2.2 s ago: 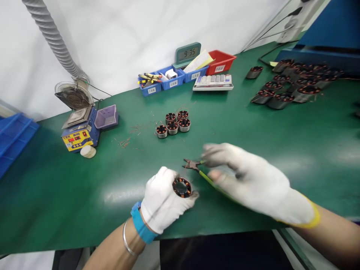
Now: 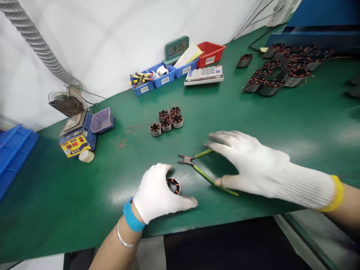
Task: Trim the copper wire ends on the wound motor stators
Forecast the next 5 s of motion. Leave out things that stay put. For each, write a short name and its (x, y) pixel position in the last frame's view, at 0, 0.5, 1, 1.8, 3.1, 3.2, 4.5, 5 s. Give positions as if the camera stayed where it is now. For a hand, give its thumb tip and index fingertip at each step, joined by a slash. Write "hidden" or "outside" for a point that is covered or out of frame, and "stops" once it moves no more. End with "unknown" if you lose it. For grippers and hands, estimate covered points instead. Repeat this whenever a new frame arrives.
copper-wound motor stator: (173, 187) (175, 179) (175, 178) (176, 179) (163, 179) (164, 178) (170, 175) (169, 175)
green-handled cutting pliers: (197, 163) (205, 159) (229, 183) (212, 187) (226, 158) (227, 155) (216, 156) (209, 190)
left hand: (188, 196)/(174, 176) (179, 180)/(176, 181) (179, 179)/(176, 181) (179, 179)/(177, 182) (168, 188)/(165, 168) (167, 184)/(165, 171) (170, 172)/(171, 180) (171, 172)/(174, 177)
right hand: (212, 171)/(207, 147) (219, 161)/(218, 155) (239, 201)/(208, 177) (216, 204)/(198, 188) unknown

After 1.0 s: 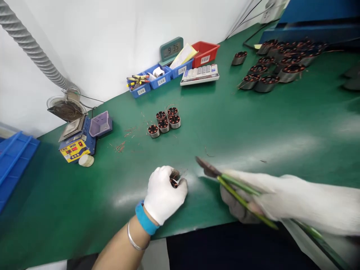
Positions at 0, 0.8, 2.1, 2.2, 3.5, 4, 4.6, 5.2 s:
copper-wound motor stator: (175, 179) (176, 180) (164, 181) (164, 180) (170, 176) (169, 176) (165, 186) (241, 114)
green-handled cutting pliers: (228, 182) (211, 188) (224, 158) (226, 154) (215, 155) (209, 190) (202, 177) (202, 174)
left hand: (179, 180)/(176, 182) (179, 180)/(177, 183) (169, 189)/(165, 169) (168, 185)/(165, 173) (170, 173)/(171, 182) (171, 173)/(174, 178) (152, 159)/(152, 155) (149, 153)/(145, 150)
right hand: (240, 201)/(208, 177) (217, 204)/(199, 189) unknown

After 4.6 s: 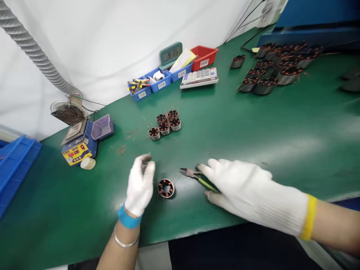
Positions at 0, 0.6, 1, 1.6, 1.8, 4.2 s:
copper-wound motor stator: (166, 189) (239, 117) (316, 86) stops
left hand: (153, 162)/(153, 158) (150, 156)/(146, 153) (158, 159)/(151, 154) (162, 161)/(155, 154) (165, 162)/(158, 155) (157, 138)/(141, 120)
right hand: (207, 186)/(203, 173) (233, 124)/(236, 121) (286, 129)/(304, 116) (208, 97)/(212, 87) (209, 93)/(213, 85) unknown

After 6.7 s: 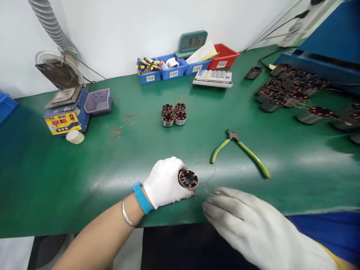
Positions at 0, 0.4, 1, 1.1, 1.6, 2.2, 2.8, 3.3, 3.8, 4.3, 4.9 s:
copper-wound motor stator: (188, 179) (188, 179) (189, 180) (189, 179) (186, 186) (186, 185) (207, 188) (202, 181) (204, 185) (193, 176) (188, 174)
left hand: (195, 190)/(185, 176) (196, 189)/(184, 177) (198, 189)/(185, 176) (197, 189)/(184, 176) (191, 165)/(193, 167) (195, 164)/(190, 150) (200, 217)/(213, 209) (218, 193)/(207, 184) (210, 203)/(207, 177) (195, 182)/(194, 177) (186, 180)/(187, 177)
right hand: (217, 206)/(200, 209) (215, 187)/(204, 191) unknown

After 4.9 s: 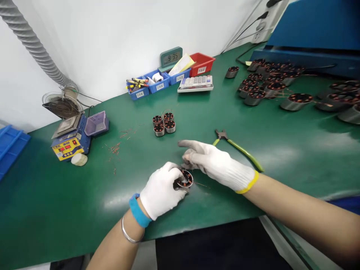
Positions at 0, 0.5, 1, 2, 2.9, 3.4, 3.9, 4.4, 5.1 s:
copper-wound motor stator: (184, 180) (184, 181) (185, 183) (186, 183) (192, 192) (205, 206) (206, 206) (194, 199) (192, 187)
left hand: (184, 187)/(183, 183) (182, 187)/(182, 184) (182, 188)/(183, 185) (187, 190)/(182, 176) (195, 199)/(191, 190) (208, 217)/(186, 205) (185, 183)/(180, 193) (170, 165)/(170, 180) (194, 194)/(193, 188)
right hand: (184, 157)/(176, 144) (193, 164)/(189, 147) (202, 172)/(197, 152) (201, 181)/(203, 188) (215, 192)/(214, 197) (216, 197)/(226, 204) (210, 193)/(222, 200) (209, 193)/(218, 202) (205, 181)/(207, 188)

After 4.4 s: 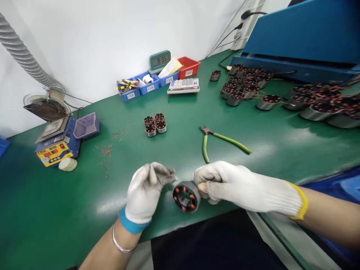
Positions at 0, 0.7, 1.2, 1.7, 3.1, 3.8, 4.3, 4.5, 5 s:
copper-wound motor stator: (186, 197) (184, 185) (180, 184) (180, 181) (177, 179) (174, 181) (173, 184) stops
left hand: (162, 164)/(163, 180) (187, 191)/(185, 186) (185, 187)/(177, 185) (186, 187)/(177, 185) (186, 185)/(171, 178) (177, 187)/(174, 182) (175, 189)/(177, 181) (176, 189)/(178, 181) (179, 193)/(180, 183)
right hand: (200, 189)/(208, 197) (196, 178)/(198, 185) (196, 180)/(194, 185) unknown

